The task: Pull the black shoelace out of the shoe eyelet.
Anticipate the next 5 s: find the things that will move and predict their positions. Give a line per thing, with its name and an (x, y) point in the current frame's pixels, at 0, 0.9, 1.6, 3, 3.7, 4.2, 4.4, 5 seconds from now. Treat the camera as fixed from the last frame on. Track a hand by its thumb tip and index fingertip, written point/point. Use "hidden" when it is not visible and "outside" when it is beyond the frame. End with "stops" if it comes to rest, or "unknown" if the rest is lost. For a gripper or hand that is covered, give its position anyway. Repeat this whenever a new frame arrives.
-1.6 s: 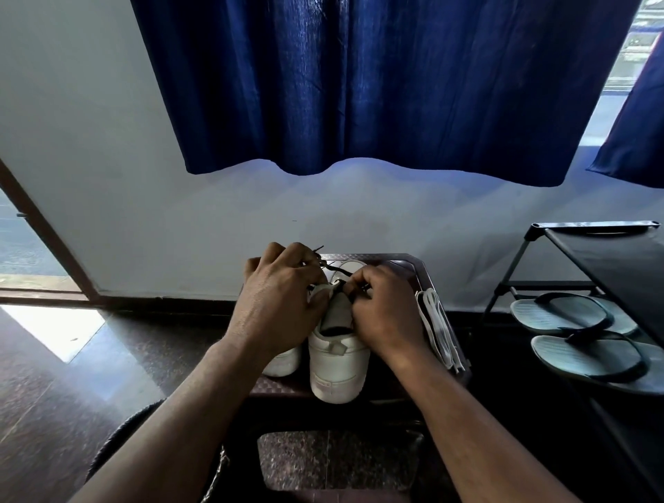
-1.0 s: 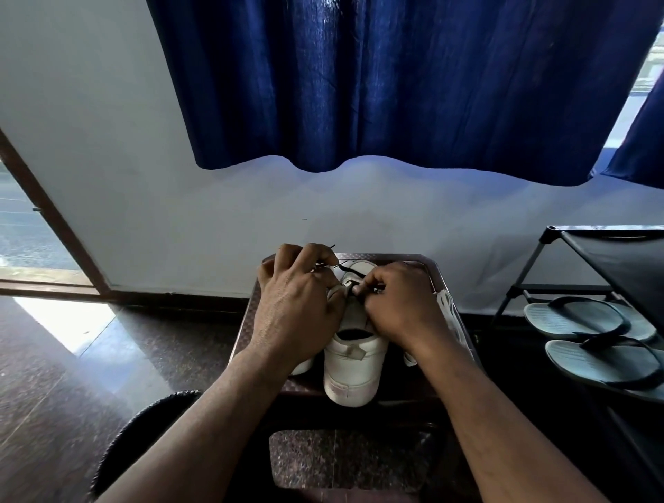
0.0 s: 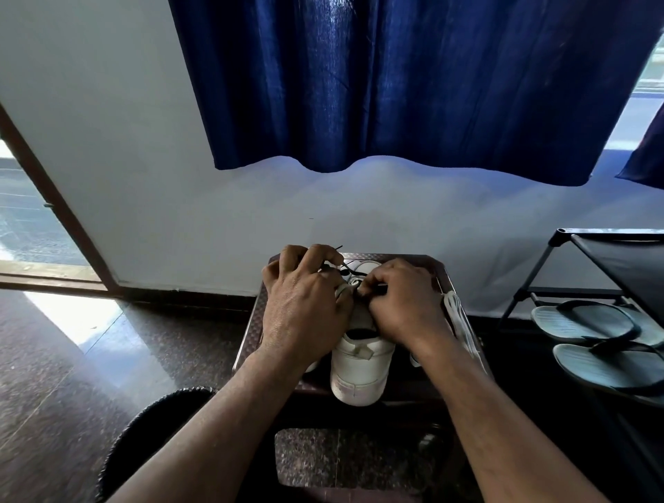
black shoelace: (357, 275) (356, 274) (352, 273) (386, 285) (375, 282) (382, 289) stops
white sneaker: (362, 342) (363, 343) (362, 344) (366, 350) (381, 352) stops
left hand: (349, 290)/(343, 289) (349, 289)/(343, 286) (352, 288)/(341, 286) (374, 288)/(376, 277) (375, 283)/(363, 278) (381, 266)/(369, 274) (373, 279)/(363, 286) (380, 245)/(381, 263)
right hand: (367, 295)/(359, 297) (376, 280)/(368, 283) (372, 293)/(364, 289) (395, 296)/(396, 284) (401, 295)/(405, 296) (405, 294)/(403, 293) (402, 295)/(401, 291) (408, 299)/(406, 295)

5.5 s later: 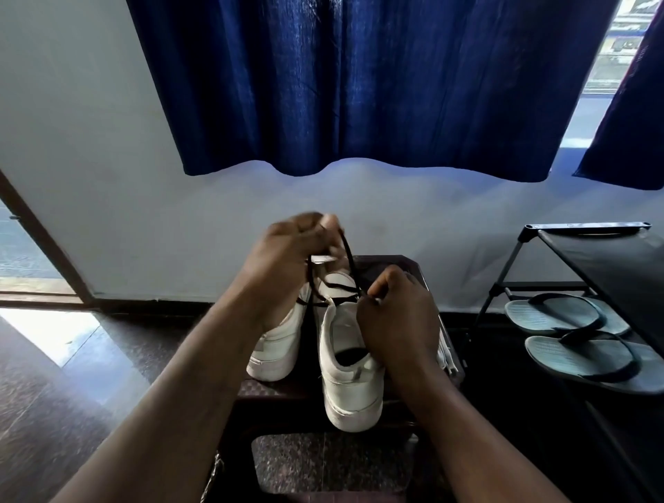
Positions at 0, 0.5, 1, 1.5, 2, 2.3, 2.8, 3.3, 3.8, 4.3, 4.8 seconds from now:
black shoelace: (348, 259) (354, 290) (337, 289) (351, 293) (353, 292) (348, 280) (354, 291) (340, 288) (327, 280) (342, 284) (328, 279)
left hand: (334, 224)/(342, 240) (345, 292)/(348, 273) (326, 240)/(315, 253) (341, 277)/(332, 288) (341, 294)/(338, 292) (328, 265)/(342, 270) (338, 290)/(338, 295) (315, 257)/(312, 268) (340, 297)/(321, 304) (321, 300)/(308, 302) (326, 298)/(314, 304)
right hand: (373, 298)/(374, 299) (368, 298)/(372, 293) (371, 299)/(372, 296) (367, 297)/(372, 294) (365, 296)/(373, 295) (370, 297)/(373, 294) (369, 297)/(374, 296) (372, 293)/(375, 293) (346, 306)/(336, 298) (375, 274)/(375, 282) (340, 290)/(338, 295)

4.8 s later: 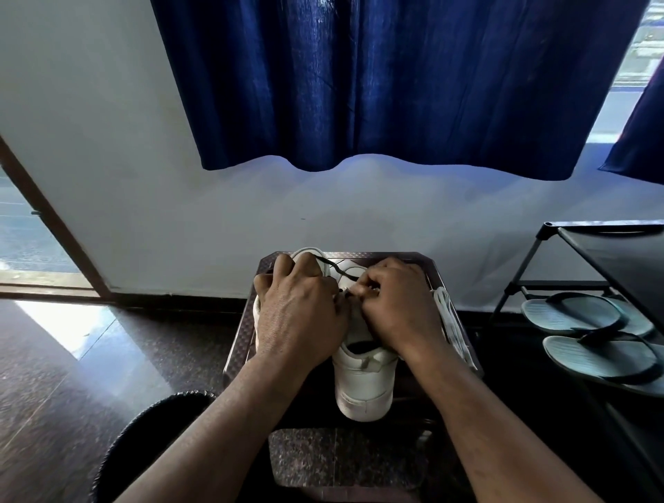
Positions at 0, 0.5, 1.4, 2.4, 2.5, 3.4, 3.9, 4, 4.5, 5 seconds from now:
black shoelace: (347, 275) (345, 275) (344, 275) (373, 294) (358, 291) (426, 256) (404, 283) (403, 281) (389, 282) (396, 289)
left hand: (345, 294)/(332, 299) (345, 294)/(332, 299) (343, 294)/(330, 296) (341, 294)/(328, 293) (344, 292)/(327, 293) (352, 282)/(358, 273) (363, 283)/(368, 283) (359, 279)/(366, 277) (361, 271)/(370, 277) (347, 270)/(348, 271)
right hand: (358, 286)/(356, 291) (354, 296)/(354, 284) (362, 286)/(355, 288) (397, 234)/(389, 241) (358, 282)/(363, 287) (411, 252)/(403, 264) (391, 274)/(396, 276) (391, 273)/(399, 274) (392, 287)/(405, 280) (385, 287)/(395, 282)

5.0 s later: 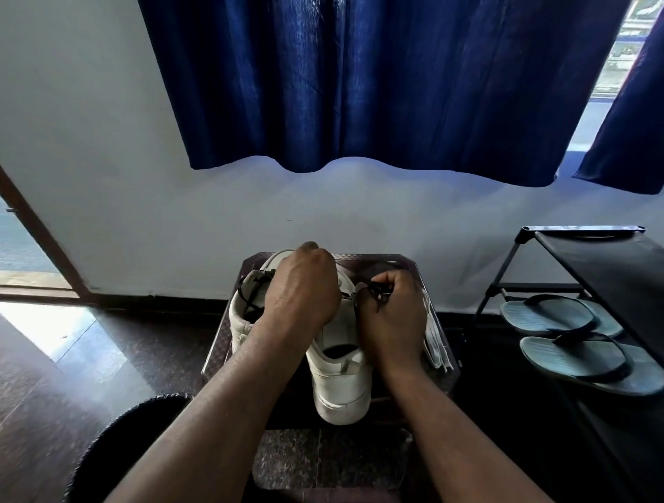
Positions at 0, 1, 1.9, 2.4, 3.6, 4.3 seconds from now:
black shoelace: (376, 290) (371, 289) (370, 284) (329, 277) (322, 264) (329, 260)
left hand: (328, 271)/(329, 272) (336, 255)/(309, 232) (352, 276)/(325, 274) (321, 219)/(315, 238) (329, 198)/(340, 225) (316, 230)/(315, 224)
right hand: (365, 288)/(375, 283) (363, 287)/(376, 280) (365, 285)/(377, 281) (367, 280)/(379, 277) (340, 284)/(336, 276) (356, 271)/(345, 269)

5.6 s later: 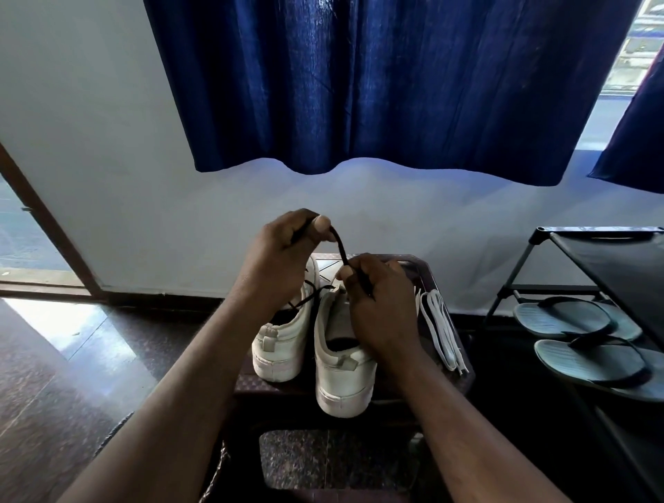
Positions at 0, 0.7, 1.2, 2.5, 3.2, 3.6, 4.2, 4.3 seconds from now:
black shoelace: (338, 245) (325, 261) (320, 256) (321, 262) (329, 243) (324, 264) (316, 257) (306, 250)
left hand: (323, 216)/(331, 238) (344, 259)/(336, 279) (316, 205)/(299, 227) (336, 265)/(333, 269) (314, 223)/(322, 231) (338, 264)/(339, 266) (325, 251)/(322, 260) (309, 231)/(309, 242)
right hand: (347, 268)/(342, 276) (363, 258)/(359, 272) (364, 258)/(358, 275) (363, 262)/(353, 274) (349, 270)/(342, 285) (365, 264)/(354, 272) (361, 260)/(352, 272) (345, 263)/(339, 273)

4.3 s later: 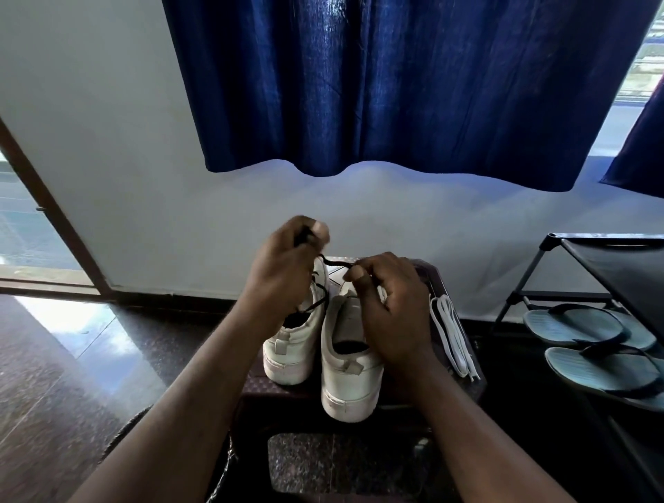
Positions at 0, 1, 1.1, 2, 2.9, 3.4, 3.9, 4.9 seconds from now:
black shoelace: (320, 254) (278, 264) (278, 266) (148, 319) (118, 424) hidden hidden hidden
left hand: (322, 235)/(323, 246) (272, 225)/(289, 242) (272, 228)/(284, 240) (142, 323)/(128, 320) (109, 428)/(107, 418) (146, 352)/(164, 337) (282, 322)/(286, 321) (309, 297)/(311, 285)
right hand: (358, 267)/(352, 277) (261, 290)/(292, 263) (266, 286)/(280, 266) (144, 306)/(133, 314) (119, 424)/(122, 412) (168, 365)/(163, 354) (306, 335)/(315, 310) (311, 309)/(324, 284)

